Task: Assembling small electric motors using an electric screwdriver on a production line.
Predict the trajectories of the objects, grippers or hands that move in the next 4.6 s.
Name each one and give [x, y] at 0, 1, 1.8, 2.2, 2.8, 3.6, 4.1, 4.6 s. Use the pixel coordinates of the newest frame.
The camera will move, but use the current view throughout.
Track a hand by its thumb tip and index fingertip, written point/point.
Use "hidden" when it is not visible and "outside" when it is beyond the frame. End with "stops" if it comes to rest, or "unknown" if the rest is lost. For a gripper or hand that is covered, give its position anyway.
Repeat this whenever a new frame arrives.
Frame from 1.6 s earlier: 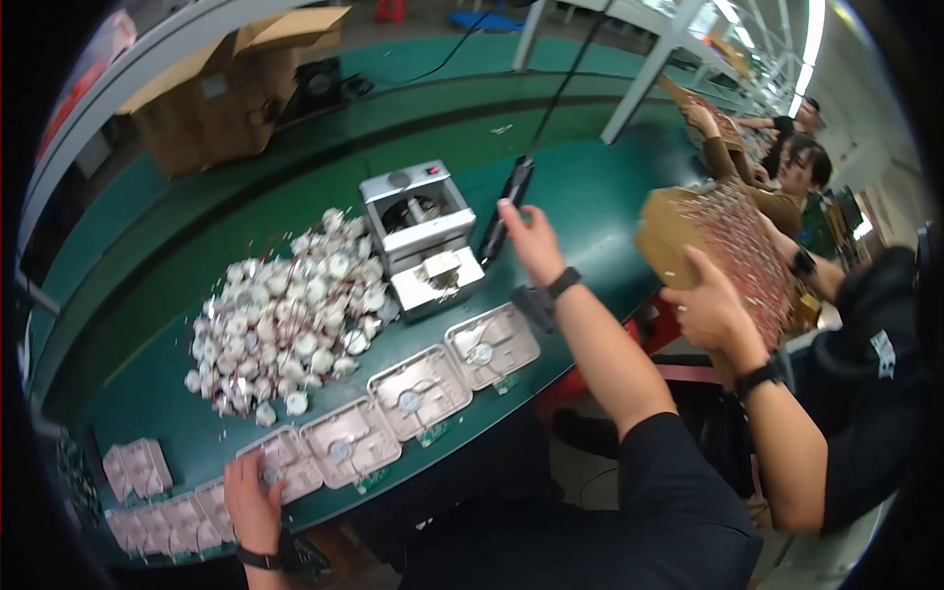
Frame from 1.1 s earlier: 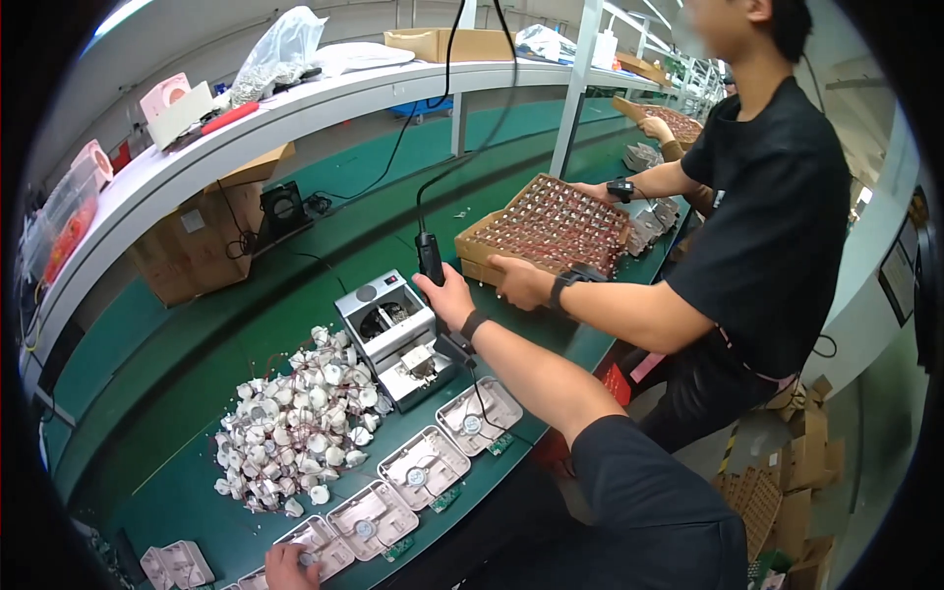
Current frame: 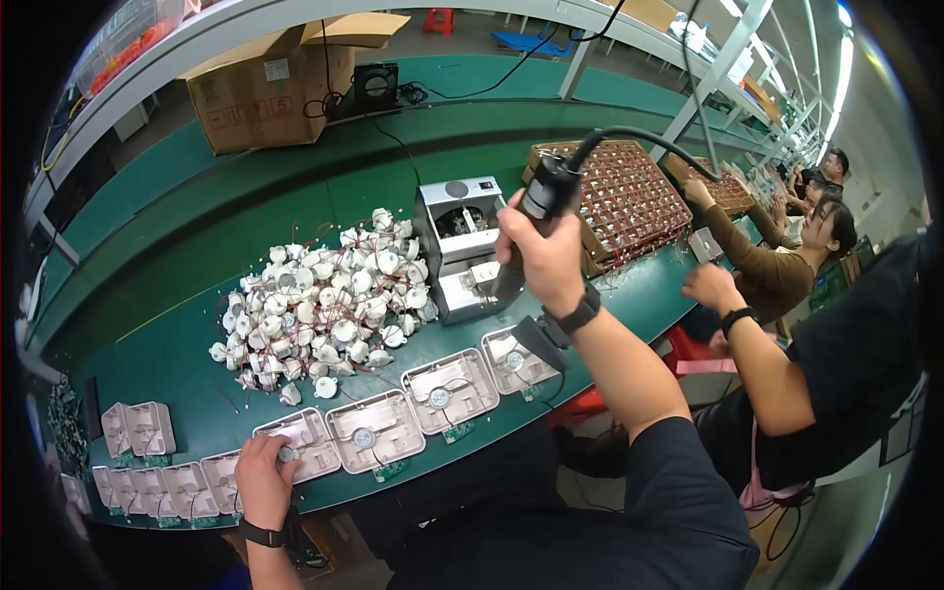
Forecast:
black electric screwdriver: [537, 218] [588, 315] [565, 306] [575, 312] [584, 311] [576, 311] [530, 306] [595, 303]
white plastic housing with motor: [519, 357] [519, 357] [519, 357] [517, 364] [511, 366] [509, 374] [513, 365] [517, 357]
left hand: [295, 467]/[283, 445] [295, 465]/[284, 442] [454, 428]/[452, 395] [504, 372]/[511, 345] [500, 370]/[506, 349] [503, 364]/[503, 345] [514, 351]/[515, 321] [504, 370]/[509, 345]
right hand: [507, 212]/[512, 207] [558, 308]/[572, 291] [534, 311]/[548, 294] [545, 313]/[558, 297] [559, 314]/[570, 301] [556, 317]/[570, 297] [515, 324]/[535, 298] [559, 307]/[571, 296]

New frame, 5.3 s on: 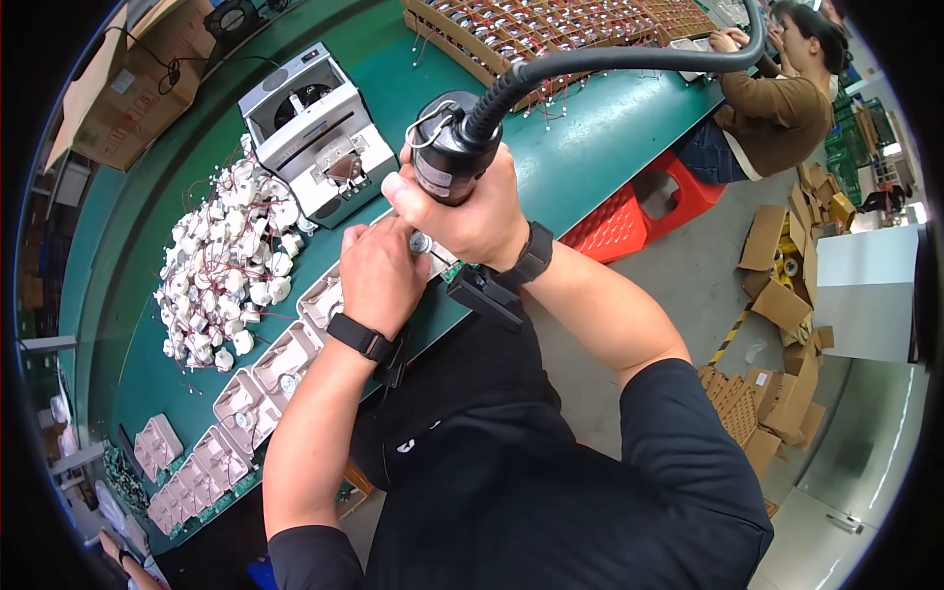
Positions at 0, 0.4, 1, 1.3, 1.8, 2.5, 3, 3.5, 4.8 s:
black electric screwdriver: [447, 159] [546, 150] [641, 250] [625, 273] [600, 235] [487, 169] [476, 171] [440, 166] [511, 142]
left hand: [415, 255]/[415, 231] [412, 262]/[407, 219] [390, 306]/[413, 315] [388, 298]/[419, 316] [406, 267]/[399, 266] [423, 252]/[407, 227] [425, 249]/[409, 221] [429, 251]/[411, 234] [406, 254]/[410, 216]
right hand: [388, 188]/[408, 153] [457, 166]/[475, 118] [694, 279]/[600, 172] [659, 331]/[583, 199] [558, 247]/[557, 168] [430, 178]/[446, 142] [416, 189]/[430, 151] [387, 181]/[398, 171] [452, 143]/[459, 126]

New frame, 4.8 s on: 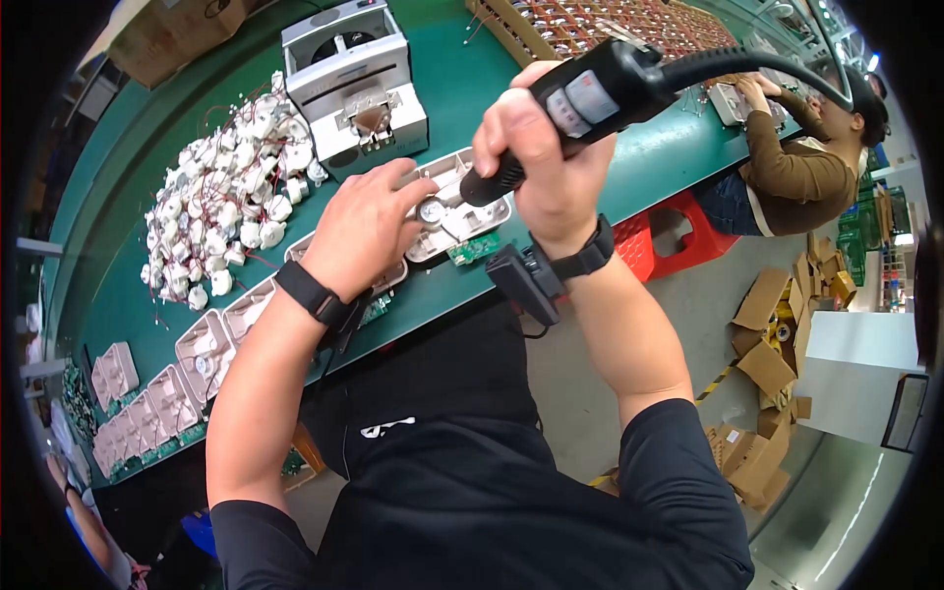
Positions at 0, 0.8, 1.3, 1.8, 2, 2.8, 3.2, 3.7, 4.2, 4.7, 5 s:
black electric screwdriver: [561, 118] [529, 117] [522, 121] [516, 131] [511, 136] outside [411, 31] [464, 144] [448, 155] [456, 160] [448, 143]
white plastic housing with motor: [450, 205] [446, 205] [435, 208] [427, 206] [425, 209] [416, 207] stops
left hand: [414, 224]/[427, 186] [427, 268]/[436, 243] [424, 266]/[431, 245] [423, 266]/[440, 247] [423, 266]/[440, 243] [202, 396]/[182, 384] [203, 411]/[186, 402] [200, 401]/[190, 389] [214, 396]/[200, 388] [196, 397]/[184, 384] [206, 401]/[196, 387]
right hand: [500, 103]/[511, 90] [463, 121]/[482, 105] [453, 135]/[478, 117] [447, 146]/[469, 116] [442, 152]/[465, 118] outside [352, 23]/[375, 16] [407, 149]/[428, 111] [417, 143]/[436, 117] [426, 153]/[446, 118] [404, 159]/[424, 121]

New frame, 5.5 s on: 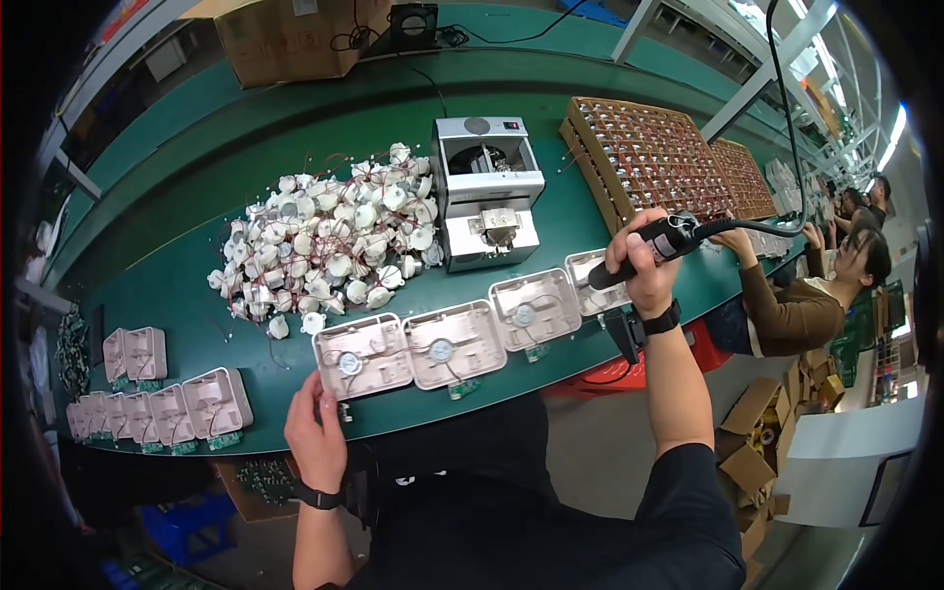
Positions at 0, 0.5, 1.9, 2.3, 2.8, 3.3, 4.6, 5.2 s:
black electric screwdriver: [645, 251] [585, 169] [607, 260] [573, 176] [614, 282] [598, 273] [568, 303] [544, 295]
white plastic housing with motor: [597, 280] [621, 277] stops
white plastic housing with motor: [454, 344] [476, 340] stops
white plastic housing with motor: [363, 357] [371, 354] [375, 368] [392, 362] [390, 361] [390, 359] [410, 352] [410, 351]
left hand: [322, 393]/[313, 375] [350, 369]/[321, 330] [353, 380]/[325, 339] [370, 373]/[342, 333] [370, 372]/[339, 333] [370, 372]/[340, 331] [395, 365]/[360, 325] [393, 363]/[360, 324]
right hand: [627, 238]/[634, 224] [554, 148]/[559, 147] [577, 243]/[587, 229] [540, 159]/[549, 146] [587, 269]/[597, 249] [572, 262]/[582, 250] [531, 297]/[548, 274] [495, 294]/[510, 279]

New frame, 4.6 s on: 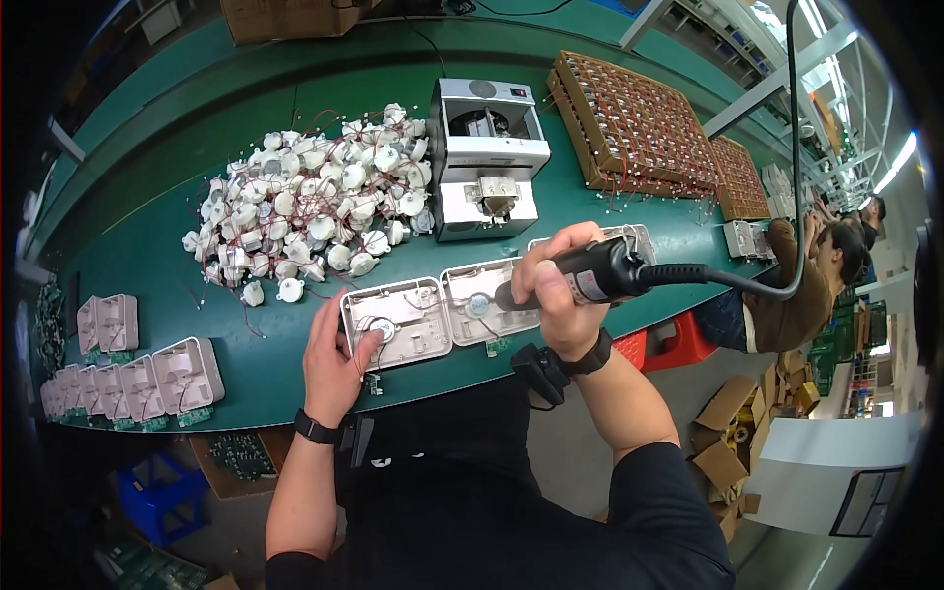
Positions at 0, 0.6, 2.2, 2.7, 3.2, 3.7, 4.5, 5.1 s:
black electric screwdriver: [575, 277] [549, 267] [596, 237] [591, 217] [526, 270] [606, 172] [485, 271] [536, 340]
white plastic housing with motor: [628, 246] [628, 246] [650, 262] [654, 257] [655, 259] [655, 259] [655, 259] [668, 255]
white plastic housing with motor: [558, 254] [558, 254] [608, 277] [607, 276] [606, 274] [606, 274] [606, 274] [615, 264]
white plastic housing with motor: [487, 301] [487, 301] [517, 297] [527, 295] [530, 298] [530, 298] [530, 298] [559, 277]
white plastic housing with motor: [395, 323] [396, 323] [437, 311] [457, 301] [454, 301] [459, 300] [451, 303] [443, 296]
left hand: [378, 337]/[343, 292] [376, 335]/[343, 291] [422, 320]/[384, 279] [441, 311]/[405, 270] [444, 311]/[407, 270] [448, 311]/[407, 265] [456, 315]/[412, 266] [422, 330]/[396, 294]
right hand: [537, 268]/[554, 245] [496, 263]/[513, 248] [548, 217]/[561, 200] [557, 190]/[563, 173] [476, 267]/[496, 241] [580, 141]/[587, 129] [427, 281]/[449, 251] [493, 344]/[520, 307]

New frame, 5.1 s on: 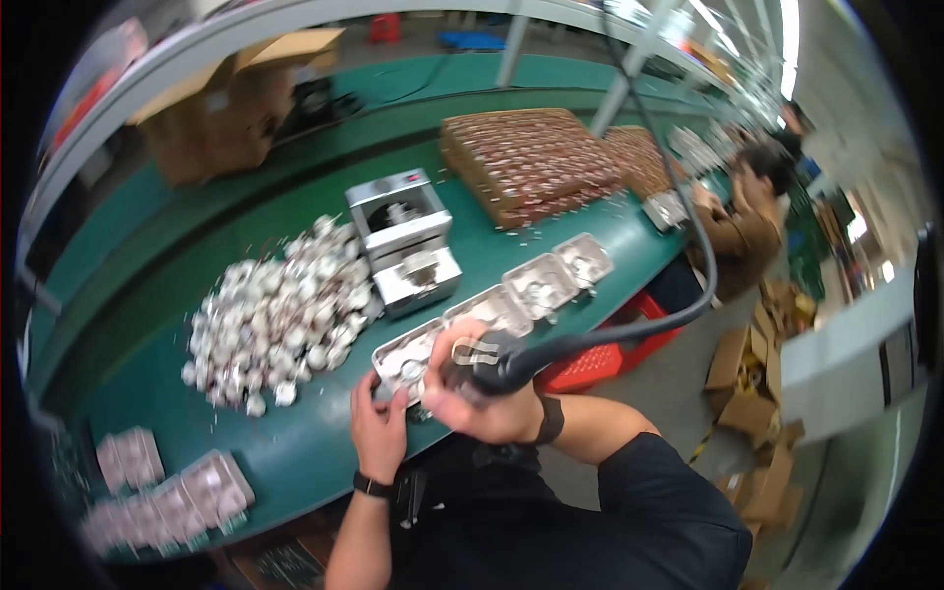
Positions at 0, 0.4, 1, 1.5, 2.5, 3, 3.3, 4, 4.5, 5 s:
black electric screwdriver: [479, 366] [639, 303] [664, 327] [629, 336] [519, 235] [472, 250] stops
white plastic housing with motor: [583, 261] [609, 254] [656, 240] stops
white plastic housing with motor: [541, 286] [567, 276] [625, 252] [640, 247] stops
white plastic housing with motor: [490, 314] [521, 308] [595, 270] [611, 262] stops
white plastic housing with motor: [411, 361] [442, 347] [540, 296] [568, 283] stops
empty white plastic housing: [217, 488] [217, 488] [217, 488] [217, 488] [217, 488] [217, 488] [265, 473] [439, 374] [453, 368] [453, 368]
empty white plastic housing: [177, 512] [177, 512] [177, 512] [177, 512] [177, 512] [177, 512] [214, 501] [369, 415] [385, 409] [385, 409]
empty white plastic housing: [142, 522] [142, 522] [142, 522] [142, 522] [142, 522] [155, 515] [171, 518] [296, 447] [314, 446] [314, 446]
empty white plastic housing: [115, 527] [115, 527] [115, 527] [115, 527] [115, 527] [121, 524] [142, 524] [232, 473] [243, 470] [247, 474]
left hand: [405, 395]/[375, 372] [426, 388]/[396, 367] [528, 334]/[494, 316] [534, 335]/[515, 305] [174, 498]/[166, 502] [147, 513]/[147, 519] [167, 518]/[167, 524] [272, 461]/[264, 471] [280, 450]/[261, 445] [305, 378]/[285, 342]
right hand: [445, 378]/[454, 345] [615, 295]/[624, 296] [641, 319]/[648, 322] [625, 306]/[620, 309] [505, 207]/[499, 216] [392, 399]/[388, 379] [310, 478]/[303, 446] [483, 362]/[483, 342] [442, 338]/[438, 319] [335, 263]/[332, 258]

